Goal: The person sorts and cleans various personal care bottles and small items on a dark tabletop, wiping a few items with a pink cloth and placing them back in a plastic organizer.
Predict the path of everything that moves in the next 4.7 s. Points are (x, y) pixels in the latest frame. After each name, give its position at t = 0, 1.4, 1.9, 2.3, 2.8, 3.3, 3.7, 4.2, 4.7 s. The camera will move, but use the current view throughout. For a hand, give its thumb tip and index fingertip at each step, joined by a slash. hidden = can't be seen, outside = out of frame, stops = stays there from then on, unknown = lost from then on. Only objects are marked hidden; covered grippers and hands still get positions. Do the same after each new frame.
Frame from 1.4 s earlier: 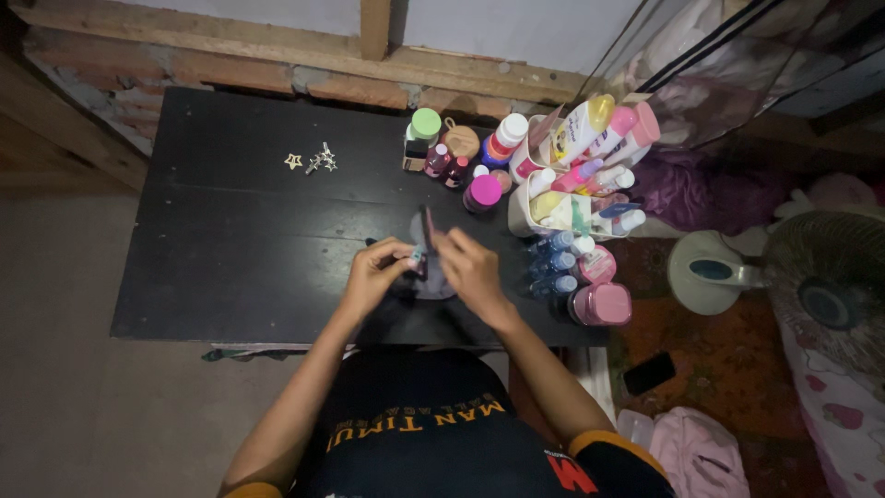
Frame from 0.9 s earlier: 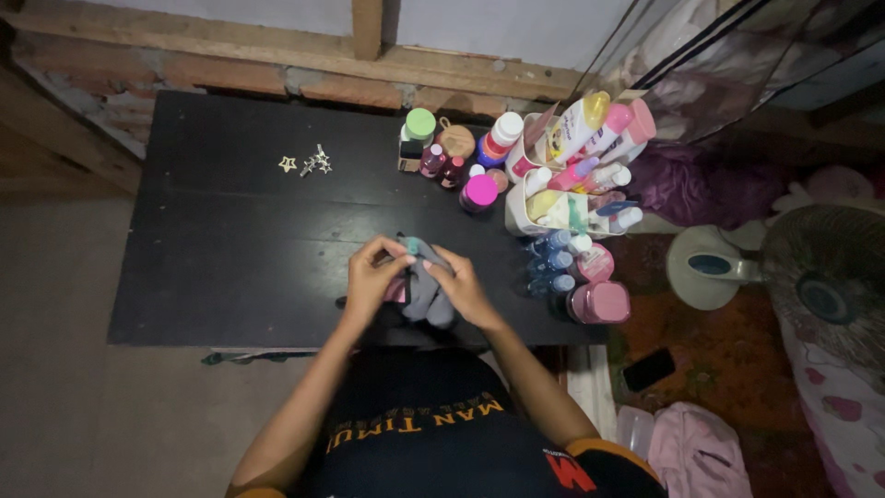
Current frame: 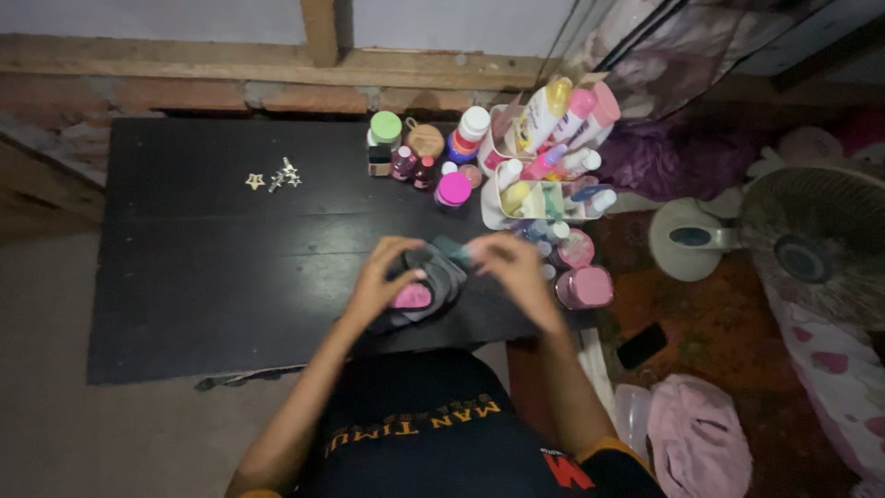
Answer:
grey and pink cloth: (426, 288) (412, 296) (396, 295) (363, 285) (388, 284) (392, 287) stops
teal hair clip: (455, 252) (548, 207) stops
gold single-star hair clip: (254, 181) (258, 187) (276, 204) (340, 264) (366, 270) (369, 260) (370, 264) (372, 249) (380, 257)
left hand: (418, 274)/(415, 248) (257, 192)/(252, 183) (279, 208)/(274, 198) (358, 262)/(358, 247) (376, 268)/(377, 254) (375, 261)/(371, 251) (378, 263)/(370, 246) (375, 257)/(374, 244) (380, 264)/(374, 263)
right hand: (483, 249)/(479, 244) (459, 268)/(455, 248) (427, 257)/(427, 256) (366, 267)/(371, 252) (390, 251)/(395, 254) (387, 264)/(387, 260) (383, 266)/(391, 257) (392, 263)/(386, 251) (402, 257)/(396, 247)

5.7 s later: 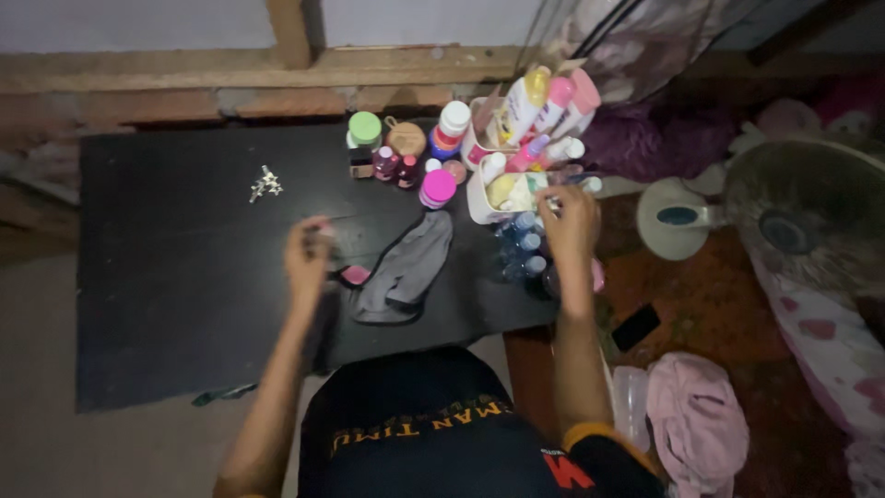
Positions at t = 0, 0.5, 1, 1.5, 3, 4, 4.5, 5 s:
grey and pink cloth: (404, 271) (404, 271) (404, 271) (399, 279) (387, 273) (399, 274) (386, 274) (408, 255)
silver multi-star hair clip: (257, 190) (257, 190) (256, 201) (288, 248) (379, 270) (390, 264) (381, 274) (400, 245)
left hand: (329, 235)/(324, 224) (263, 214)/(237, 193) (258, 202)/(249, 198) (288, 262)/(287, 252) (372, 279)/(369, 267) (374, 282)/(371, 269) (382, 283)/(380, 271) (389, 267)/(389, 256)
right hand: (530, 202)/(534, 197) (526, 200)/(525, 197) (513, 228)/(510, 221) (429, 244)/(446, 237) (387, 259)/(385, 248) (409, 256)/(401, 250) (387, 268)/(391, 259) (424, 235)/(425, 233)

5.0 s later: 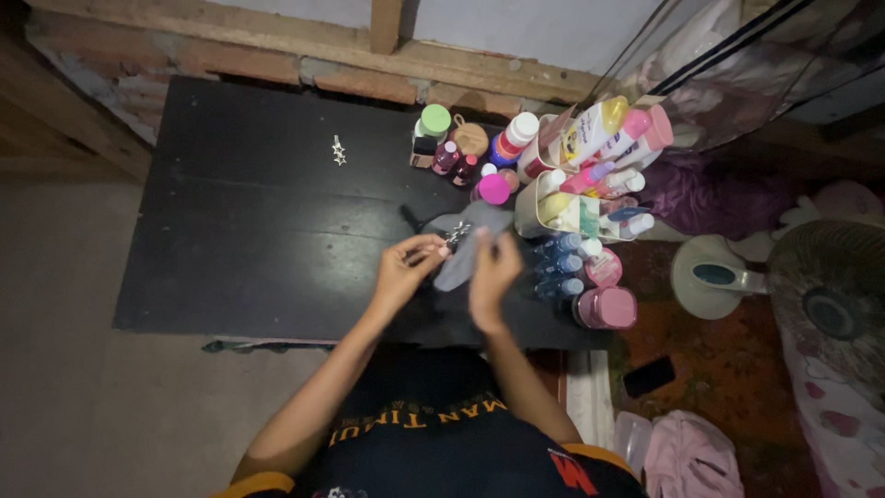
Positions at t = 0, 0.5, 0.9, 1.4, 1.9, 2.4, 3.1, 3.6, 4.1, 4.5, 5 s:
grey and pink cloth: (463, 245) (435, 259) (433, 277) (438, 271) (444, 265) (434, 273) (450, 284) stops
silver multi-star hair clip: (455, 234) (433, 241) (425, 250) (430, 247) (423, 243) (425, 255) (445, 255) (606, 227) hidden hidden hidden
silver multi-star hair clip: (339, 151) (339, 151) (339, 151) (339, 151) (339, 151) (339, 151) (339, 151) (339, 151) (339, 151) (340, 156) (370, 191)
left hand: (441, 252)/(442, 242) (432, 260)/(424, 254) (423, 248)/(418, 232) (415, 247)/(413, 243) (410, 250)/(411, 245) (415, 259)/(415, 256) (430, 255)/(431, 250) (354, 184)/(345, 170) (351, 149)/(331, 135) (341, 142)/(337, 132) (356, 195)/(351, 191)
right hand: (485, 228)/(485, 227) (435, 249)/(434, 244) (431, 258)/(435, 247) (447, 252)/(440, 245) (464, 244)/(451, 240) (446, 255)/(447, 254) (463, 262)/(459, 248) (594, 224)/(601, 217) (574, 214)/(584, 218) (568, 225)/(574, 214) (480, 270)/(489, 264)

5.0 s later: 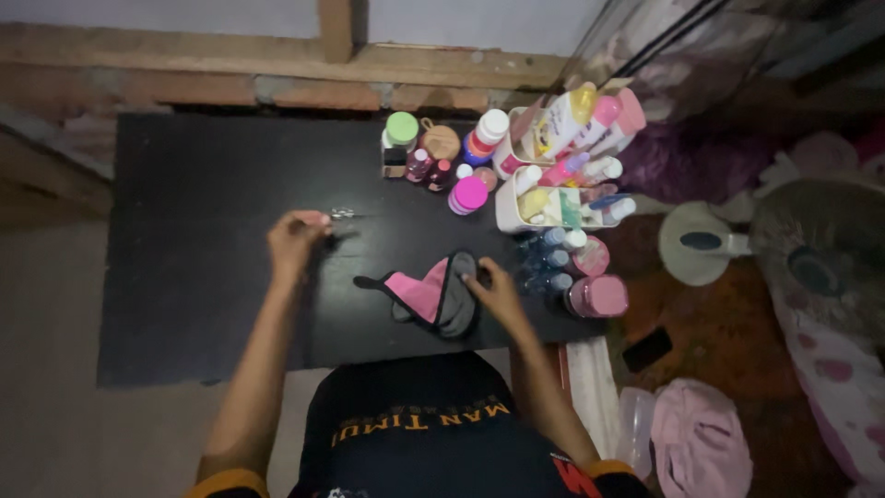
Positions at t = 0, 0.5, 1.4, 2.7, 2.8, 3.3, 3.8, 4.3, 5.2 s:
grey and pink cloth: (434, 293) (414, 273) (427, 273) (419, 278) (419, 277) (424, 283) (437, 278) (421, 286) (425, 294)
silver multi-star hair clip: (342, 213) (392, 247) (419, 256) (409, 265) (409, 266) (414, 265) (428, 262) (415, 269) (428, 278)
left hand: (326, 221)/(320, 217) (375, 259)/(372, 255) (408, 266)/(405, 261) (407, 276)/(399, 264) (403, 276)/(398, 267) (396, 276)/(394, 267) (413, 271)/(411, 264) (408, 271)/(403, 262) (415, 276)/(411, 272)
right hand: (463, 277)/(472, 269) (421, 258)/(422, 248) (439, 244)/(434, 237) (417, 267)/(418, 254) (420, 267)/(421, 253) (432, 264)/(433, 248) (452, 244)/(452, 231) (427, 264)/(428, 253) (433, 293)/(427, 275)

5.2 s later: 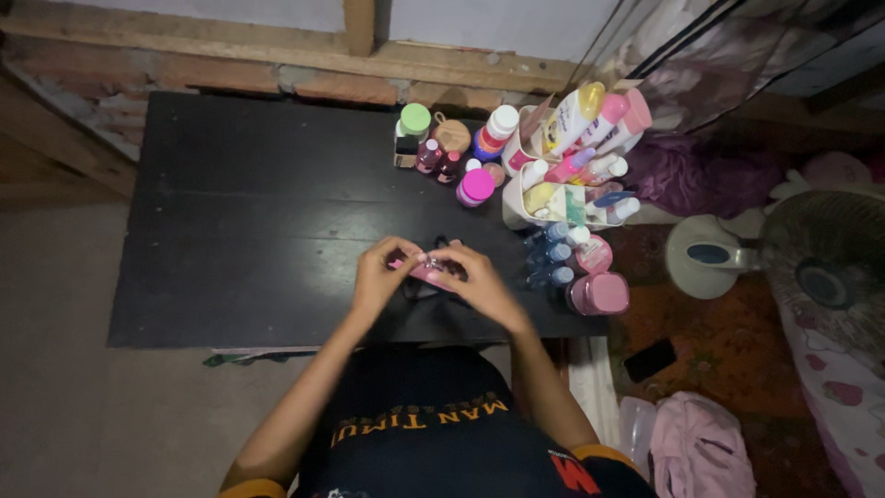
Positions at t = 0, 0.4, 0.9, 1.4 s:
grey and pink cloth: (429, 274) (450, 270) stops
silver multi-star hair clip: (433, 261) (584, 233) hidden hidden
left hand: (420, 257)/(416, 253) (422, 265)/(420, 247) (432, 295)/(431, 259) (423, 282)/(421, 256)
right hand: (437, 273)/(431, 255) (562, 220)/(566, 215) (549, 201)/(565, 195) (557, 194)/(563, 189)

